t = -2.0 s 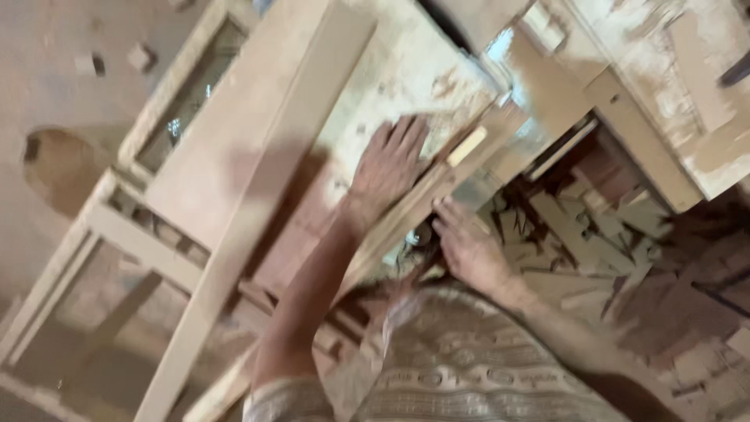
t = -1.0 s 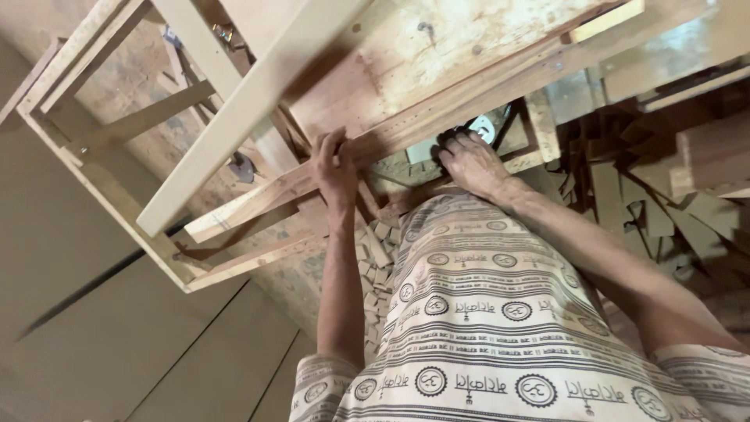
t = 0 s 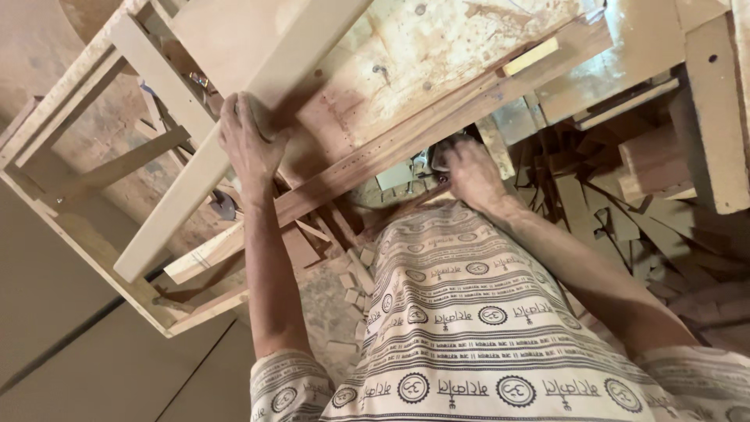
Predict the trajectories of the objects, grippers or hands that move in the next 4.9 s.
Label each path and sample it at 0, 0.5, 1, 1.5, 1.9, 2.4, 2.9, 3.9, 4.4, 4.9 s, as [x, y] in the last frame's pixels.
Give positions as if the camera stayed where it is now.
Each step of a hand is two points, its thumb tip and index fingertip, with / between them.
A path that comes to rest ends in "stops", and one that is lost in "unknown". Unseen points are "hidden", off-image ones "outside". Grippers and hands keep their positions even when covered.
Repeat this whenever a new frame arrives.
long wooden plank: [238, 129] [260, 91] [294, 101] [286, 130] [293, 147] [318, 147] [333, 139] [340, 134] [322, 96] [321, 113]
plywood sliding saw table with wooden fence: [363, 73] [363, 73] [363, 73] [363, 73] [363, 73] [363, 73] [363, 73] [363, 73] outside outside
left hand: [285, 131]/[236, 94] [275, 131]/[246, 106] [280, 156]/[259, 101] [312, 162]/[302, 109] [252, 168]/[228, 168] [253, 182]/[205, 162] [251, 184]/[206, 170] [252, 186]/[213, 166] [233, 153]/[191, 145] [239, 163]/[204, 149]
right hand: [456, 170]/[451, 153] [460, 177]/[457, 161] [357, 143]/[349, 117] [390, 96]/[395, 52] [407, 92]/[405, 58] [415, 94]/[415, 59] [425, 80]/[432, 45] [432, 80]/[441, 40] [412, 36]/outside [423, 41]/[432, 6]

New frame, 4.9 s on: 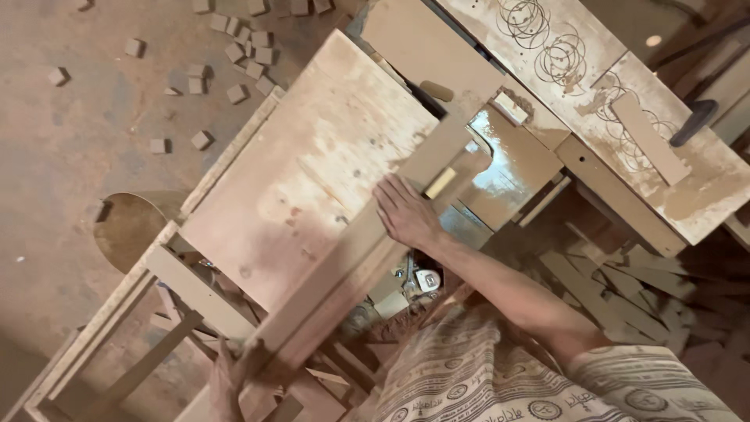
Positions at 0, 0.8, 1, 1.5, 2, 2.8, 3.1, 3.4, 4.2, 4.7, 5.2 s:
long wooden plank: [316, 281] [350, 279] [352, 277] [350, 278] [352, 277] [342, 290] [350, 283] [325, 264] [333, 307] [340, 298] [355, 280]
plywood sliding saw table with wooden fence: [314, 182] [331, 192] [331, 192] [331, 192] [331, 192] [331, 192] [331, 192] [308, 171] [330, 194] stops
left hand: [254, 337]/[222, 332] [281, 350]/[221, 343] [284, 346]/[221, 342] [265, 353]/[232, 351] [268, 347]/[229, 345] [427, 272]/[391, 224] [420, 270]/[394, 222] [395, 249]/[368, 200] [381, 227]/[384, 214] [375, 252]/[362, 234] [386, 238]/[375, 218]
right hand: [378, 208]/[376, 186] [401, 225]/[402, 197] [400, 226]/[399, 199] [399, 228]/[395, 206] [401, 223]/[398, 202] [492, 223]/[474, 194] [481, 200]/[453, 174] [453, 175]/[426, 154] [479, 209]/[454, 184] [481, 212]/[454, 188] [474, 209]/[450, 189]

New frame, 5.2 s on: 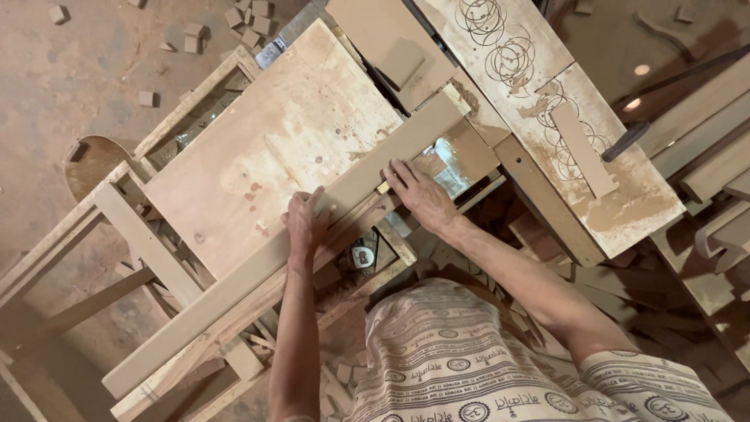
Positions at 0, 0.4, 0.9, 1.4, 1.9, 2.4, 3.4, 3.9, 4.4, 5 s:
long wooden plank: [287, 243] [285, 237] [218, 208] [266, 257] [291, 236] [241, 209] [300, 231] [290, 216] [235, 208] [306, 224]
plywood sliding saw table with wooden fence: [284, 157] [283, 155] [241, 106] [283, 156] [283, 158] [249, 116] [283, 160] [270, 146] [247, 110] [282, 157]
left hand: [329, 211]/[320, 189] [327, 203]/[318, 184] [291, 147]/[279, 128] [312, 216]/[304, 199] [336, 196]/[326, 181] [305, 151]/[294, 137] [338, 204]/[326, 183] [329, 188]/[319, 167] [295, 165]/[283, 141] [359, 181]/[347, 162]
right hand: [411, 193]/[388, 169] [408, 190]/[379, 165] [363, 134]/[336, 109] [408, 197]/[386, 171] [405, 198]/[381, 173] [370, 152]/[344, 127] [403, 203]/[383, 175] [394, 184]/[369, 159] [366, 155]/[342, 125] [402, 199]/[382, 173]

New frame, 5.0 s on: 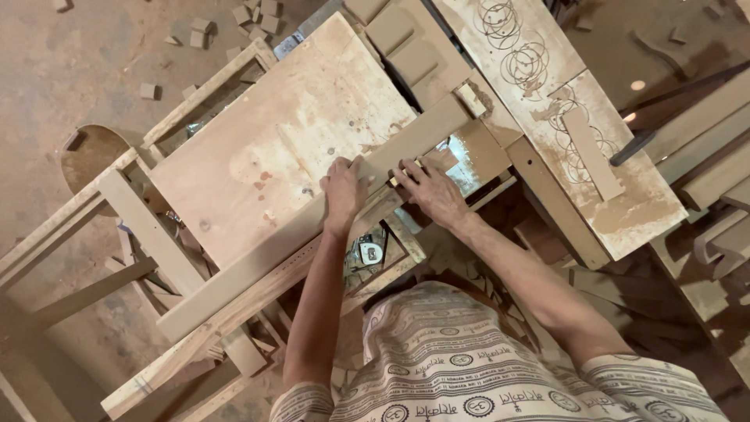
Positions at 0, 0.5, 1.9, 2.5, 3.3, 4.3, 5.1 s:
long wooden plank: [316, 218] [321, 211] [332, 210] [310, 188] [306, 224] [339, 187] [316, 203]
plywood sliding saw table with wooden fence: [293, 152] [292, 145] [295, 152] [275, 124] [292, 150] [285, 137] [283, 136]
left hand: [371, 178]/[359, 158] [375, 172]/[364, 149] [349, 203]/[337, 179] [332, 166]/[327, 142] [319, 217]/[312, 191] [342, 178]/[338, 158] [312, 200]/[311, 185]
right hand: [413, 197]/[396, 170] [413, 193]/[392, 170] [413, 200]/[396, 174] [400, 166]/[373, 146] [414, 195]/[394, 171] [411, 183]/[384, 163] [407, 184]/[385, 158]

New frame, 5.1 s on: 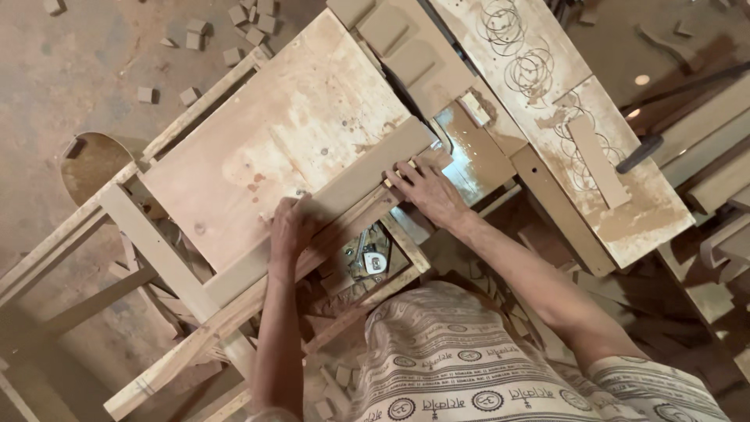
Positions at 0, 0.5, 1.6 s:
long wooden plank: [319, 215] [359, 202] [306, 183]
plywood sliding saw table with wooden fence: [284, 148] [296, 165] [259, 123]
left hand: [314, 210]/[313, 195] [355, 197]/[347, 180] [317, 165]/[310, 145]
right hand: [410, 194]/[388, 169] [417, 207]/[398, 182] [386, 160]/[365, 141]

